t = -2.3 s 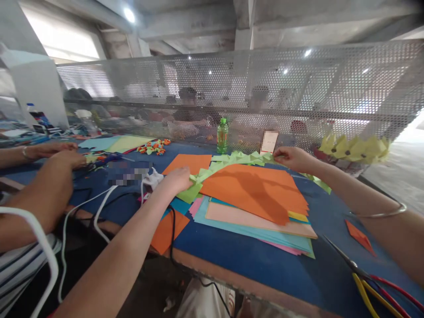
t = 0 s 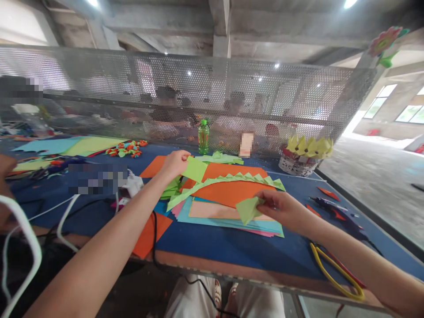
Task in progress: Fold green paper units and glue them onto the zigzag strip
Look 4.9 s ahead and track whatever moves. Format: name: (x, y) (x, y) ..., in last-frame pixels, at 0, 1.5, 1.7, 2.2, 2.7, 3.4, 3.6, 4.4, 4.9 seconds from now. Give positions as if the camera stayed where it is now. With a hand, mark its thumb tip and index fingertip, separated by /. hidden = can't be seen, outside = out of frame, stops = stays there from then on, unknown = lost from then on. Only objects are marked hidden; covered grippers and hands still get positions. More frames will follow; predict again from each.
light green folded paper unit: (248, 209) hidden (270, 189) (236, 222) (243, 246) (245, 243) stops
green paper square: (195, 170) (164, 184) stops
left hand: (196, 164)/(193, 158) (198, 178)/(197, 171) (199, 187)/(198, 180) (201, 187)/(200, 179) (229, 246)/(241, 235) (235, 261)/(245, 254) (236, 263)/(246, 255) (231, 264)/(247, 260) (233, 263)/(245, 259)
right hand: (256, 209)/(254, 209) (271, 180)/(274, 177) (261, 179)/(260, 179) (240, 217)/(236, 205) (265, 264)/(240, 237) (271, 253)/(259, 248) (260, 254)/(254, 245) (260, 247)/(253, 253) (264, 242)/(255, 232)

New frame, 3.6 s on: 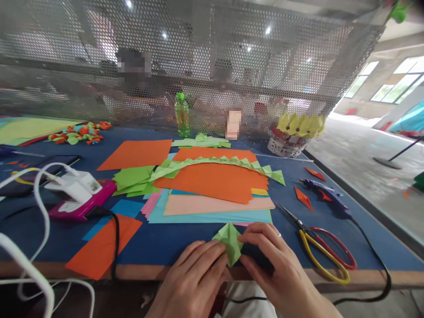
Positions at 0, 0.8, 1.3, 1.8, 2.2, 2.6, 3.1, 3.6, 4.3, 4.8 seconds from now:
light green folded paper unit: (229, 242) (228, 240) (230, 240) (227, 248) (224, 255) (223, 251) (220, 245) (222, 248) (220, 244) (221, 243)
left hand: (219, 272)/(231, 258) (214, 270)/(233, 259) (215, 271)/(231, 261) (218, 266)/(226, 252) (209, 268)/(223, 256) (198, 268)/(214, 263) (208, 250)/(215, 248) (206, 260)/(215, 262) (209, 249)/(220, 242) (205, 260)/(224, 254)
right hand: (248, 253)/(241, 245) (248, 244)/(239, 253) (252, 239)/(242, 228) (244, 242)/(232, 247) (237, 263)/(230, 266) (238, 256)/(226, 246) (233, 246)/(222, 244) (237, 250)/(225, 251) (235, 243)/(226, 246) (237, 244)/(227, 249)

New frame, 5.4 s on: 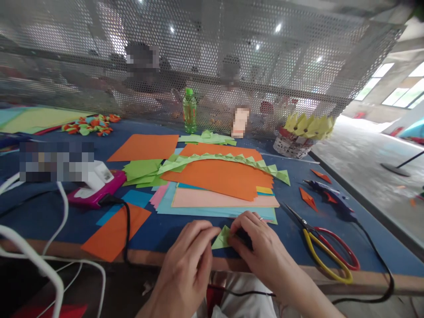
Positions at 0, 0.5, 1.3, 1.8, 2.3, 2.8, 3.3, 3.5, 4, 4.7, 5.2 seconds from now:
green zigzag paper strip: (223, 157) (223, 157) (223, 157) (219, 157) (215, 155) (212, 155) (213, 157) (214, 156) (210, 157) stops
light green folded paper unit: (222, 238) (229, 237) (253, 255) (269, 245) (336, 242) (265, 227) (263, 221) stops
blue hot glue gun: (332, 196) (332, 196) (332, 196) (332, 196) (332, 196) (332, 196) (332, 196) (333, 193) (335, 194) (358, 208) (338, 199)
left hand: (205, 244)/(223, 233) (220, 243)/(224, 243) (246, 252)/(245, 263) (260, 161)/(256, 155) (284, 179)/(282, 173) (278, 180)/(275, 174) (282, 191)/(279, 187) (281, 190)/(279, 185) (281, 189)/(279, 182) (286, 189)/(281, 181) (287, 191)/(281, 183)
right hand: (236, 238)/(234, 237) (235, 241)/(228, 220) (254, 259)/(257, 265) (281, 250)/(283, 258) (352, 252)/(343, 256) (275, 233)/(271, 221) (328, 214)/(321, 211) (340, 197)/(344, 205) (337, 206)/(339, 207) (345, 218)/(349, 219) (329, 208)/(339, 209)

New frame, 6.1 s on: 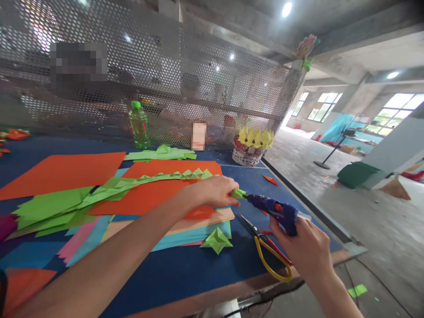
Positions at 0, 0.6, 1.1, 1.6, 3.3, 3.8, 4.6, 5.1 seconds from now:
blue hot glue gun: (274, 209) (276, 210) (278, 211) (280, 212) (298, 192) (287, 195) (290, 202) (290, 202)
right hand: (275, 215)/(282, 216) (282, 217)/(281, 215) (284, 219)/(282, 217) (283, 222)/(284, 218) (291, 205)/(296, 210) (289, 201)/(290, 213) (259, 229)/(256, 232) (218, 247)/(220, 243)

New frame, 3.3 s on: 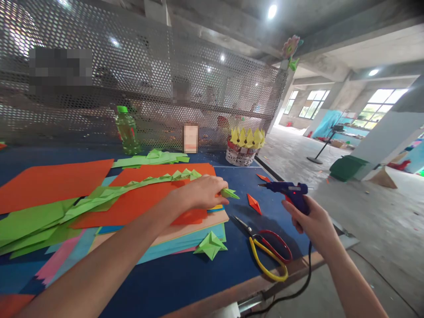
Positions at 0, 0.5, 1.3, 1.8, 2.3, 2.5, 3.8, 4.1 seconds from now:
light green folded paper unit: (211, 245) (211, 245) (211, 245) (209, 244) (249, 205) (248, 203) (243, 205) (241, 205)
blue hot glue gun: (289, 190) (280, 194) (278, 202) stops
right hand: (284, 203)/(289, 208) (282, 199)/(284, 211) (252, 230)/(251, 233) (212, 251)/(214, 247) (250, 207)/(251, 208) (248, 207)/(249, 210) (250, 208)/(246, 210) (250, 208)/(245, 211)

